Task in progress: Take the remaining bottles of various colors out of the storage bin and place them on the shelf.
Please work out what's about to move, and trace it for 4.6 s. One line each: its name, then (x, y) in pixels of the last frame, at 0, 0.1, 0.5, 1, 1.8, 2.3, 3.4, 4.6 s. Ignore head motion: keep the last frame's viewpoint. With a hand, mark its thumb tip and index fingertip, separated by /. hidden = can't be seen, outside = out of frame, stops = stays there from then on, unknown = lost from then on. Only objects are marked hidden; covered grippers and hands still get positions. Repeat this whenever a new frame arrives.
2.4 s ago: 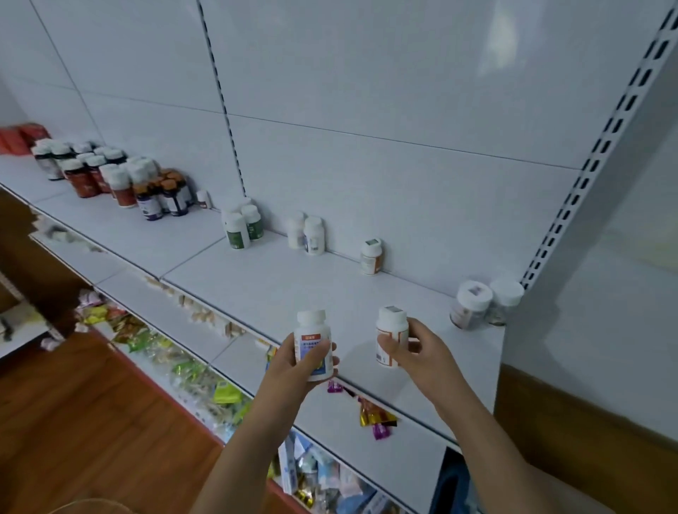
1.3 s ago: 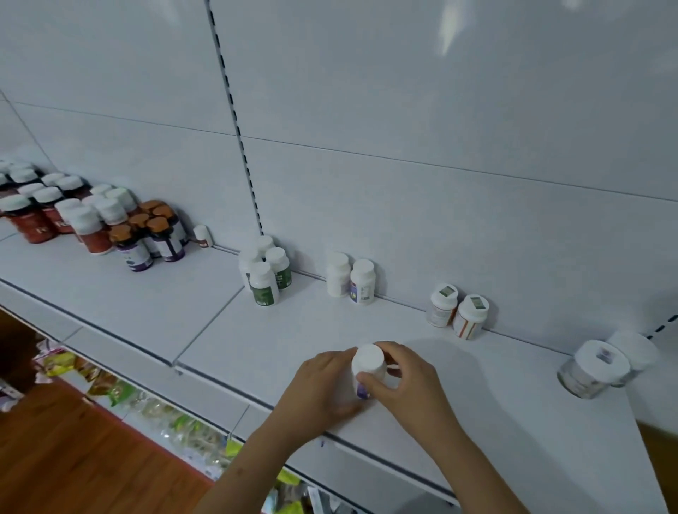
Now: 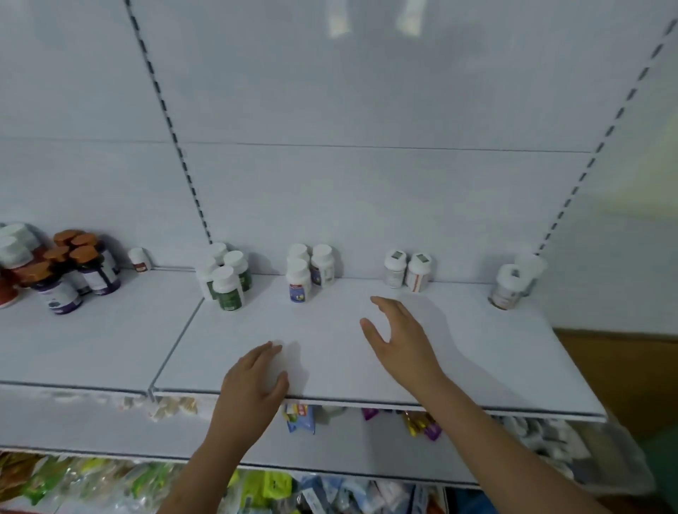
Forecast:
wide white jar with gold label: hidden hidden hidden hidden hidden hidden (572, 424) outside
white bottle with blue label: hidden hidden hidden hidden (653, 402) (583, 428) (608, 410) (576, 378)
left hand: (285, 373)/(279, 350) (330, 371)/(323, 345) (601, 417)/(593, 376) outside (618, 447)/(584, 445) (551, 446)/(544, 441) (585, 438)/(558, 423) (572, 505)/(507, 455)
right hand: (364, 318)/(372, 296) (400, 312)/(406, 287) outside/(668, 300) outside outside (593, 442)/(584, 428) (606, 409)/(603, 409) (596, 384)/(577, 372)

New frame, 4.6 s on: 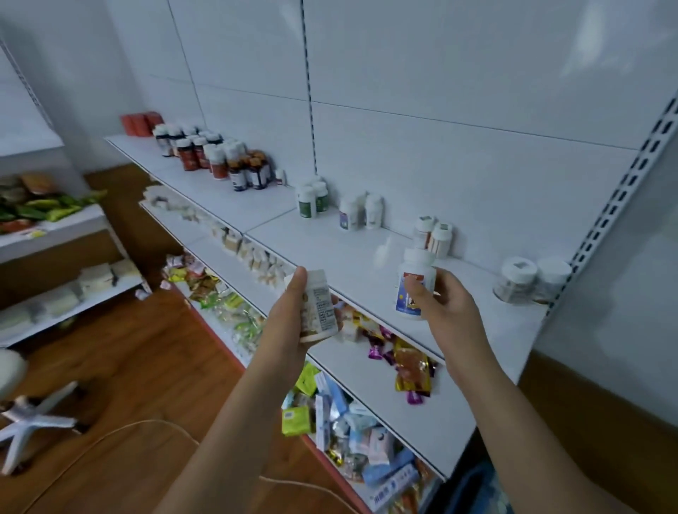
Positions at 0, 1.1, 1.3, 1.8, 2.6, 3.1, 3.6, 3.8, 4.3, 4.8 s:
wide white jar with gold label: (316, 305) (296, 230) (298, 224) (305, 225) (418, 271) (535, 302) (527, 291) stops
white bottle with blue label: (415, 283) (359, 206) (352, 212) (349, 223) stops
left hand: (305, 271)/(328, 283) (302, 219)/(303, 218) (305, 214)/(305, 211) (306, 226)/(312, 218) (346, 268)/(365, 266) (417, 283)/(439, 275) (418, 285)/(434, 276) (414, 304)/(432, 289) (429, 445)/(466, 425) outside
right hand: (409, 277)/(412, 274) (352, 199)/(363, 202) (342, 209)/(362, 204) (335, 231)/(358, 220) (400, 267)/(428, 263) (510, 296)/(539, 302) (493, 312)/(528, 321) (499, 323)/(544, 330) (531, 427)/(601, 427) outside

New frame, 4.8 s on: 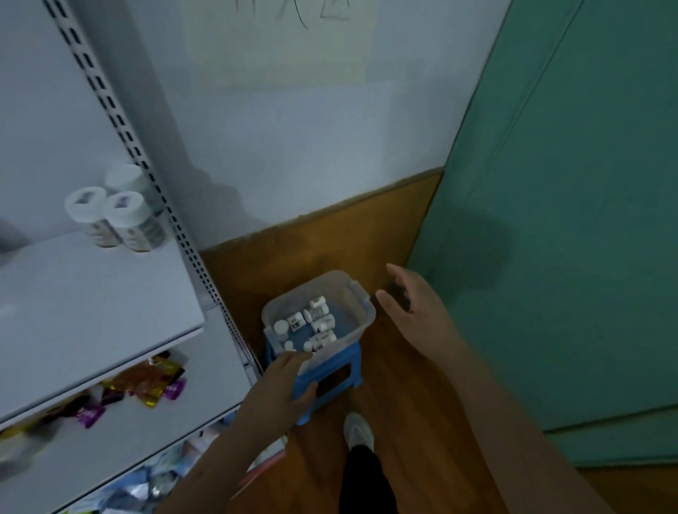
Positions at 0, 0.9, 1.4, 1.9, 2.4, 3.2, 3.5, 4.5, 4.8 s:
white bottle with blue label: hidden hidden hidden (318, 333) (309, 278) (158, 218) (19, 323) (6, 313) outside
wide white jar with gold label: hidden hidden hidden (333, 308) (334, 266) (224, 183) (141, 256) (103, 250) (103, 250)
left hand: (316, 384)/(312, 355) (321, 331)/(314, 328) (324, 347)/(317, 336) (321, 341)/(309, 333) (310, 285)/(311, 284) (189, 226)/(177, 220) (56, 319)/(30, 320) outside outside
right hand: (377, 289)/(387, 263) (343, 305)/(345, 298) (306, 319)/(324, 305) (330, 319)/(337, 299) (333, 271)/(336, 259) (213, 170)/(214, 162) (115, 263)/(128, 223) (50, 313)/(54, 281) outside/(2, 294)

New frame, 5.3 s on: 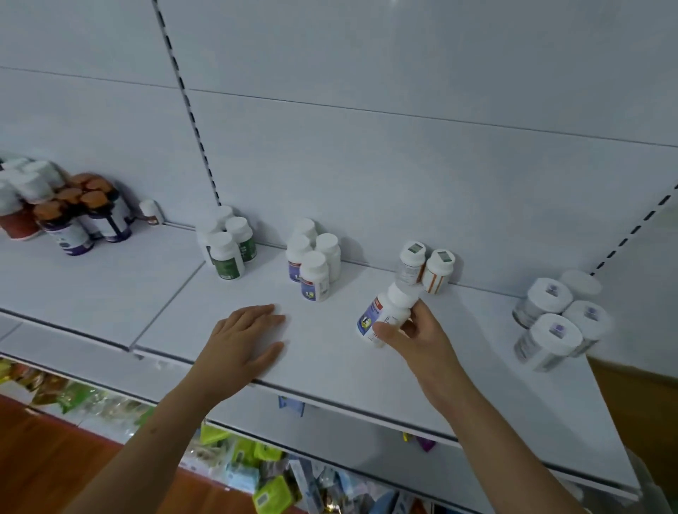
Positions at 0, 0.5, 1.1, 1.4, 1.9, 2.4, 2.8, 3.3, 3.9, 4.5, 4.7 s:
white bottle with blue label: (387, 313) (279, 299) (280, 288) stops
white bottle with blue label: hidden hidden hidden hidden hidden hidden hidden hidden hidden (568, 464) (604, 461)
white bottle with orange label: outside outside outside outside outside outside outside outside outside (594, 492) (625, 474)
left hand: (280, 342)/(283, 316) (240, 329)/(245, 308) (236, 329)/(241, 308) (255, 350)/(259, 335) outside outside outside (577, 495)/(561, 476) (523, 474)/(518, 450) (576, 464)/(556, 466) (604, 470)/(595, 467)
right hand: (374, 326)/(385, 298) (266, 322)/(290, 289) (272, 323)/(293, 313) (340, 354)/(353, 337) outside outside outside outside/(669, 506) outside/(565, 513) (593, 496)/(597, 491) (618, 475)/(623, 467)

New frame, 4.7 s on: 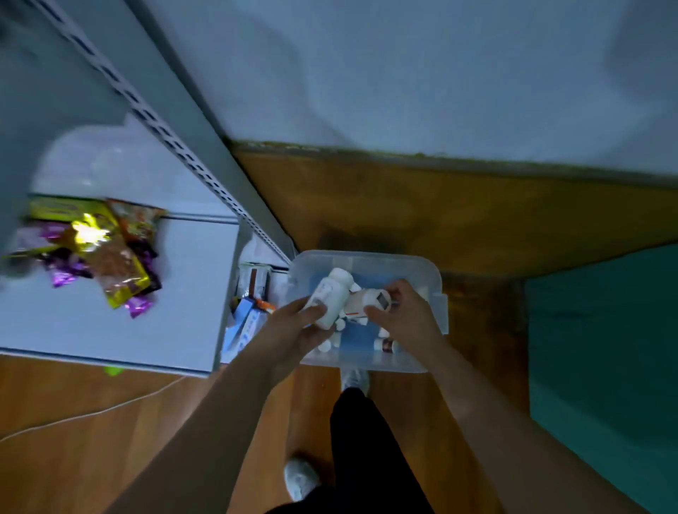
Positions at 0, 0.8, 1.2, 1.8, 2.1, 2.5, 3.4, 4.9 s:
white bottle with blue label: (329, 298) hidden hidden outside outside outside outside hidden
white bottle with orange label: (368, 304) hidden hidden outside outside outside stops

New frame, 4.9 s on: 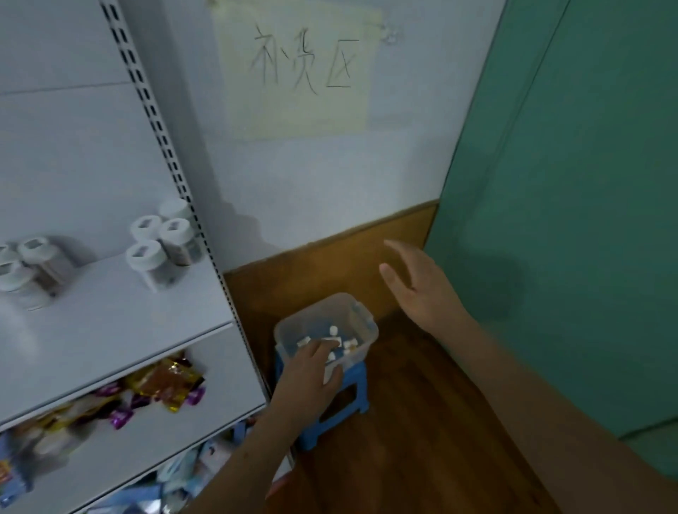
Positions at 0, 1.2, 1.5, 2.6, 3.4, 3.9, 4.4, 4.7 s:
white bottle with orange label: hidden (315, 340) (314, 340) (312, 341) (260, 293) (87, 418) outside outside
white bottle with orange label: hidden (331, 335) (331, 335) (337, 321) (294, 231) (153, 294) (67, 273) (74, 271)
left hand: (342, 360)/(342, 339) (309, 344)/(304, 347) (316, 362)/(314, 362) (320, 342)/(307, 345) (263, 291)/(255, 288) (99, 402)/(95, 389) outside outside
right hand: (382, 266)/(386, 241) (346, 310)/(343, 309) (337, 337)/(332, 331) (337, 327)/(337, 321) (283, 223)/(275, 232) (139, 303)/(131, 284) (53, 289)/(71, 269) (73, 300)/(97, 263)

